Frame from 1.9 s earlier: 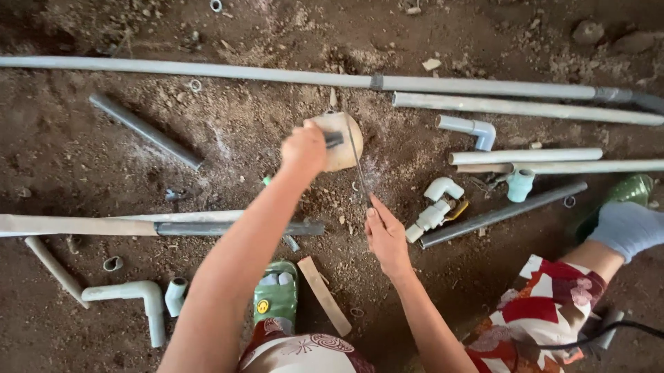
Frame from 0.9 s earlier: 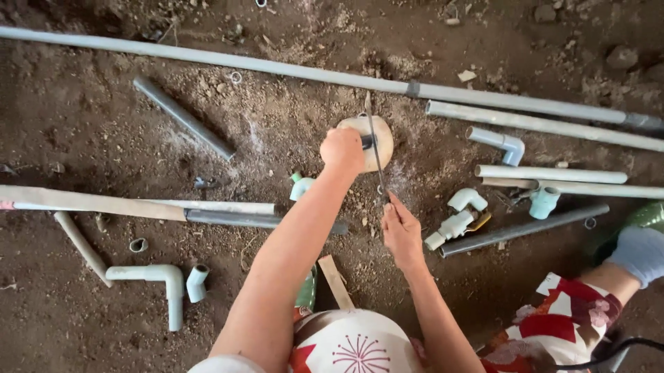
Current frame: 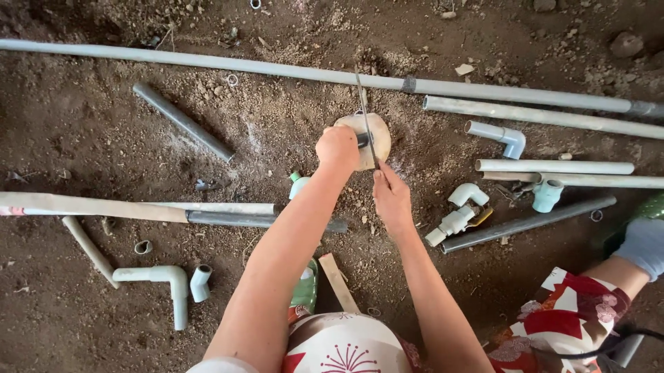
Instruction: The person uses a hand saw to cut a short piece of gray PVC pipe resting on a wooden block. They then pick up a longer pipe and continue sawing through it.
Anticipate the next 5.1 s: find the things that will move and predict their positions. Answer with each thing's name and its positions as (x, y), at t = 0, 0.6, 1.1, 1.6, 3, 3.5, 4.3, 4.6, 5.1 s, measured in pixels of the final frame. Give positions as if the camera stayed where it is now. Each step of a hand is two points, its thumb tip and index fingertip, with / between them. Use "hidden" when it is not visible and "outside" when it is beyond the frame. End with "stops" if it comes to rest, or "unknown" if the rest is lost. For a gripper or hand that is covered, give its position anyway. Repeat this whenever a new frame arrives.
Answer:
hand saw with thin blade and black handle: (371, 147) (372, 147) (376, 165) (377, 171) (386, 199) (410, 219) (489, 283) (467, 284) (466, 286)
short dark gray PVC pipe piece: (353, 141) (352, 140) (353, 139) (353, 141) (349, 136) (293, 111) (442, 195) (455, 198) (453, 213)
left hand: (349, 142)/(338, 138) (348, 142)/(338, 138) (347, 141)/(341, 138) (346, 141)/(342, 141) (343, 142)/(340, 140) (310, 133)/(277, 95) (447, 235)/(454, 176) (468, 231)/(475, 176) (474, 246)/(472, 196)
right hand: (382, 173)/(378, 163) (381, 172)/(377, 162) (385, 194)/(382, 179) (386, 211)/(383, 196) (383, 223)/(386, 210) (385, 270)/(376, 233) (475, 362)/(475, 314) (463, 352)/(457, 306) (459, 353)/(458, 309)

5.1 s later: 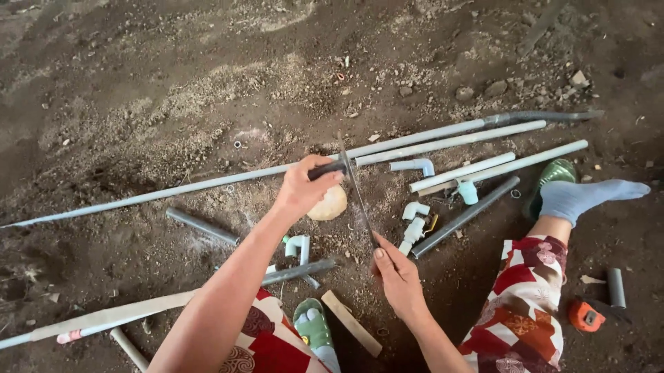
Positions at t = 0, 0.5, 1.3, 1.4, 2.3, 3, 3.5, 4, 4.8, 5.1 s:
hand saw with thin blade and black handle: (365, 216) (373, 201) (367, 213) (366, 214) (364, 189) (366, 194) (375, 207) (372, 217) (368, 207) (375, 198)
short dark gray PVC pipe piece: (326, 170) (327, 170) (330, 173) (330, 172) (339, 179) (340, 187) (336, 175) (332, 172) (335, 176) (343, 182)
left hand: (338, 178)/(334, 163) (336, 177)/(336, 165) (346, 180)/(336, 168) (346, 179)/(336, 168) (355, 182)/(346, 174) (357, 190)/(349, 182) (350, 188)/(338, 171) (346, 180)/(336, 168) (347, 181)/(337, 171) (357, 187)/(347, 174)
right hand: (379, 254)/(373, 235) (385, 249)/(381, 222) (381, 255)/(376, 234) (380, 254)/(376, 234) (378, 226)/(373, 209) (377, 231)/(373, 214) (390, 249)/(383, 230) (385, 253)/(379, 235) (381, 244)/(376, 230) (384, 230)/(381, 214)

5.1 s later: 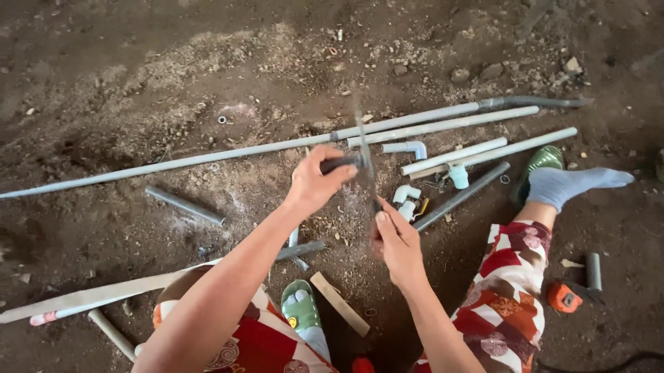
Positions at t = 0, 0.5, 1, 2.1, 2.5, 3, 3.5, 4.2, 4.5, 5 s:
hand saw with thin blade and black handle: (371, 181) (367, 197) (362, 183) (363, 203) (364, 203) (362, 202) (368, 198) (363, 202) (363, 206) (360, 210)
short dark gray PVC pipe piece: (338, 164) (328, 153) (336, 167) (327, 157) stops
left hand: (354, 169)/(342, 156) (342, 161)/(332, 149) (352, 178)/(344, 161) (342, 165)/(327, 151) (343, 158)/(328, 149) (346, 161)/(333, 153) (343, 157)/(327, 148) (339, 165)/(326, 150) stops
right hand: (380, 215)/(377, 198) (380, 239)/(376, 216) (373, 222)/(368, 202) (376, 241)/(371, 220) (377, 238)/(372, 221) (375, 236)/(371, 220) (379, 231)/(374, 212) (379, 241)/(373, 222) (375, 243)/(370, 223) (374, 246)/(369, 225)

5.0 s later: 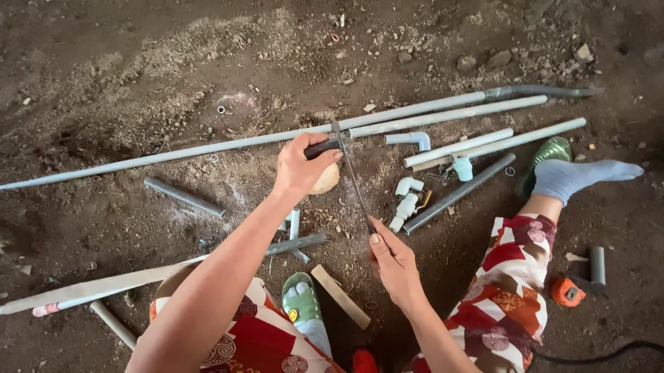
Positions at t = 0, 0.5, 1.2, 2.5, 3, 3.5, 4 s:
hand saw with thin blade and black handle: (361, 202) (363, 198) (415, 220) (447, 215) (443, 215) (445, 209) (450, 211)
short dark gray PVC pipe piece: (323, 148) (324, 147) (355, 194) (454, 205) stops
slim pale green-white PVC pipe: (519, 140) (519, 140) (519, 140) (519, 140) (519, 140) (519, 140) (502, 120)
left hand: (337, 157)/(325, 139) (339, 152)/(327, 141) (328, 200)/(321, 184) (410, 211)/(409, 199) (415, 192)/(413, 178) (420, 158)/(424, 150) (434, 155)/(425, 148)
right hand: (375, 239)/(370, 218) (378, 234)/(372, 216) (408, 240)/(408, 235) (444, 222)/(433, 218) (443, 223)/(430, 220) (441, 220)/(436, 214) (446, 220)/(440, 215)

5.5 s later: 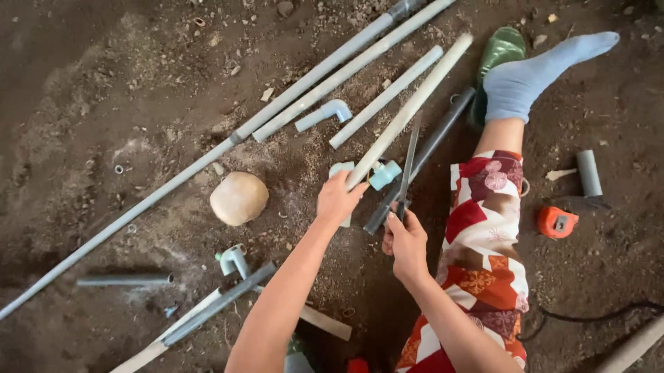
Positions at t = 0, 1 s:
slim pale green-white PVC pipe: (411, 108) (423, 92)
thicker dirty off-white PVC pipe: (353, 67) (367, 82)
left hand: (365, 186)/(351, 177) (290, 164)/(276, 161)

